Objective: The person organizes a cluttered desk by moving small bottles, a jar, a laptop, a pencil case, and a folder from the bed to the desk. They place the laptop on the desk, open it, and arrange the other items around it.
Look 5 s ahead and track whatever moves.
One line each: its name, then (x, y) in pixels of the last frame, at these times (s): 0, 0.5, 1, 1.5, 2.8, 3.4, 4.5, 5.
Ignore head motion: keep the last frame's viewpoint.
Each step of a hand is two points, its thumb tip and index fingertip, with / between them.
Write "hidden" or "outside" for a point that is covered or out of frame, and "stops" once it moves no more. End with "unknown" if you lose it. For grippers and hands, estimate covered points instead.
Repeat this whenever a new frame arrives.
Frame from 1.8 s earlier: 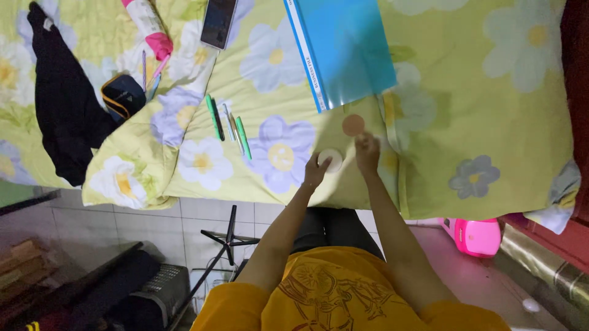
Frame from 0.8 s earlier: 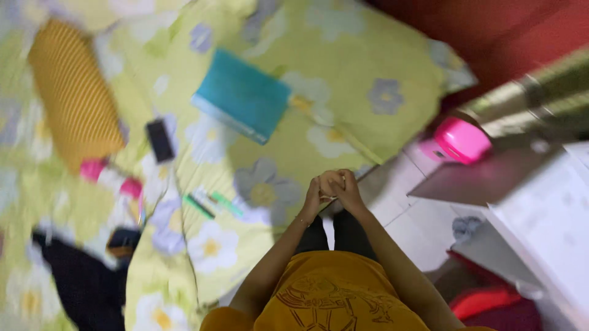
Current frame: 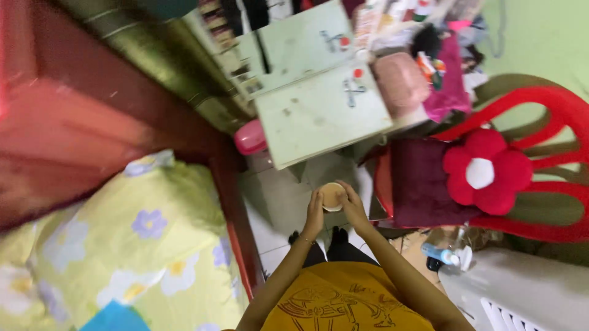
white round powder compact: (331, 200) (351, 150) (365, 89) (390, 38) (380, 62) (346, 60) outside outside
peach round powder puff: (331, 195) (351, 146) (365, 85) (391, 32) (379, 58) (346, 56) outside outside
left hand: (319, 193)/(325, 186) (345, 145)/(346, 139) (354, 87)/(357, 85) (377, 44)/(372, 38) (376, 62)/(371, 60) (343, 61)/(340, 62) outside outside
right hand: (339, 193)/(337, 184) (360, 145)/(358, 136) (375, 82)/(373, 76) (401, 33)/(398, 26) outside (380, 59)/(378, 51) outside outside

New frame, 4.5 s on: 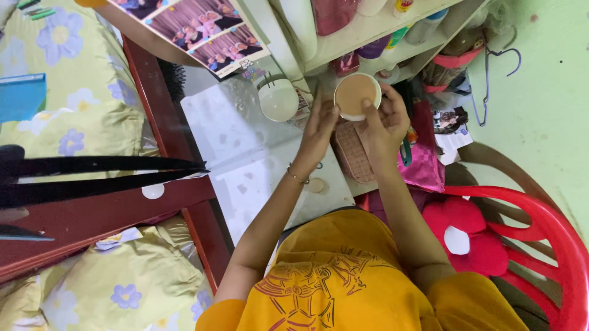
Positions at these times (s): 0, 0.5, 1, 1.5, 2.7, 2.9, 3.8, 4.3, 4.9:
white round powder compact: (357, 97) (346, 90) (341, 91) (333, 68) hidden hidden hidden hidden hidden
peach round powder puff: (355, 95) (344, 87) (339, 87) (330, 66) hidden hidden hidden hidden hidden
left hand: (335, 109)/(322, 85) (336, 108)/(319, 86) (332, 113)/(311, 92) (340, 120)/(320, 91) (318, 195)/(316, 183) (321, 188)/(319, 181) (342, 114)/(316, 77) (304, 158)/(307, 142) (314, 173)/(305, 162)
right hand: (367, 102)/(377, 85) (356, 92)/(364, 78) (353, 92)/(360, 77) (329, 72)/(343, 57) (325, 196)/(315, 180) (324, 186)/(318, 176) (314, 71)/(318, 54) (322, 139)/(321, 132) (317, 173)/(319, 154)

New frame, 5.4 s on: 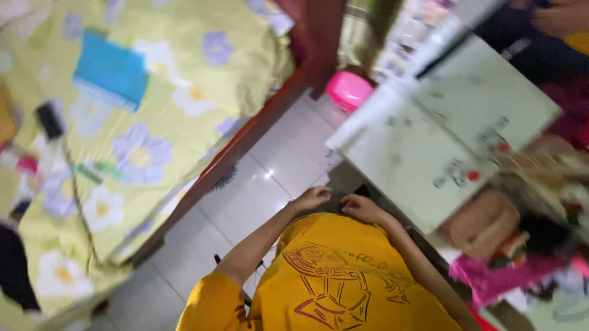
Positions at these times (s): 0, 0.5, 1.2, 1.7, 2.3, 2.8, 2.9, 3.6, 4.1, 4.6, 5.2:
left hand: (330, 198)/(333, 190) (272, 215)/(273, 202) (194, 166)/(194, 160) (140, 170)/(145, 164) (123, 90)/(129, 86) (160, 56)/(167, 53) (156, 55)/(164, 54) outside outside outside outside
right hand: (345, 211)/(342, 203) (271, 215)/(265, 212) (196, 176)/(198, 174) (142, 167)/(142, 169) outside outside outside outside outside outside outside

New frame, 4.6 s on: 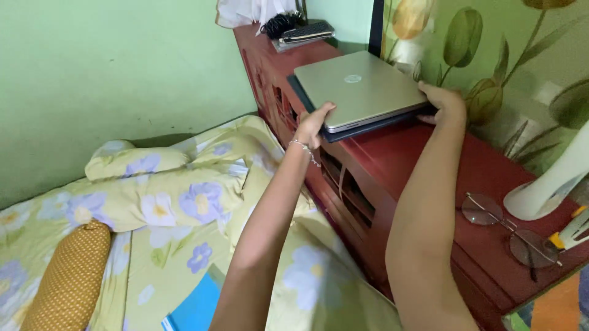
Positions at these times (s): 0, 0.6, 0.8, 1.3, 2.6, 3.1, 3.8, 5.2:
silver HP laptop with dark sleeve: (359, 89) (271, 166) (220, 287) outside outside outside outside outside
left hand: (333, 102)/(332, 104) (237, 216)/(230, 191) outside/(159, 325) outside outside outside outside outside
right hand: (417, 79)/(426, 83) (304, 145)/(311, 151) (270, 283)/(270, 249) outside outside outside outside outside

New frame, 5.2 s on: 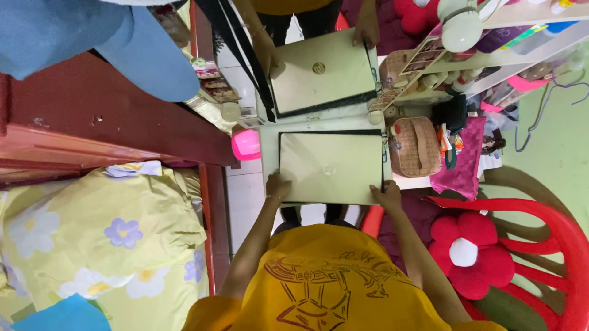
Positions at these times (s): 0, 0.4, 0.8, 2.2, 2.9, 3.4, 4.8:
left hand: (292, 180)/(278, 170) (292, 184)/(278, 173) (293, 191)/(274, 173) (288, 202)/(276, 184) (291, 201)/(276, 185) (291, 200)/(274, 182) (290, 205)/(277, 194)
right hand: (369, 184)/(384, 180) (368, 183)/(384, 176) (360, 174)/(379, 154) (324, 205)/(314, 199) (336, 191)/(320, 184) (332, 156)/(322, 143) (330, 125)/(328, 117)

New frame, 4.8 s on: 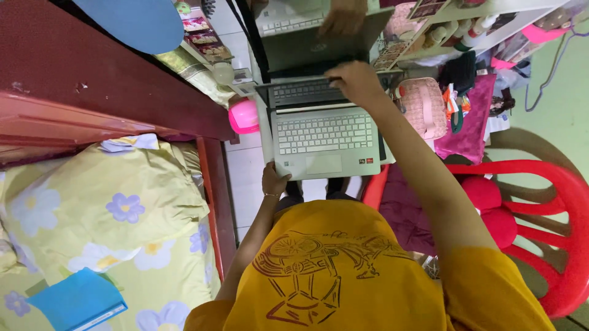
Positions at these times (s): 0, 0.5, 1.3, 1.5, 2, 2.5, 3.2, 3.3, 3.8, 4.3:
silver HP laptop with dark sleeve: (326, 133) (324, 126) (324, 125) (325, 124) (323, 121) (325, 116) (325, 116) (325, 116) (325, 116) hidden
left hand: (291, 176)/(277, 165) (291, 176)/(276, 163) (289, 182)/(276, 165) (291, 183)/(277, 165) (293, 182)/(279, 165) (294, 184)/(279, 175) outside outside outside/(270, 328) outside
right hand: (330, 86)/(327, 78) (328, 67)/(338, 65) (365, 177)/(379, 134) (367, 175)/(381, 134) (370, 172)/(382, 130) (370, 168)/(382, 134) (346, 222)/(344, 200) (332, 233)/(329, 214) (251, 265)/(249, 254) (179, 323)/(178, 319)

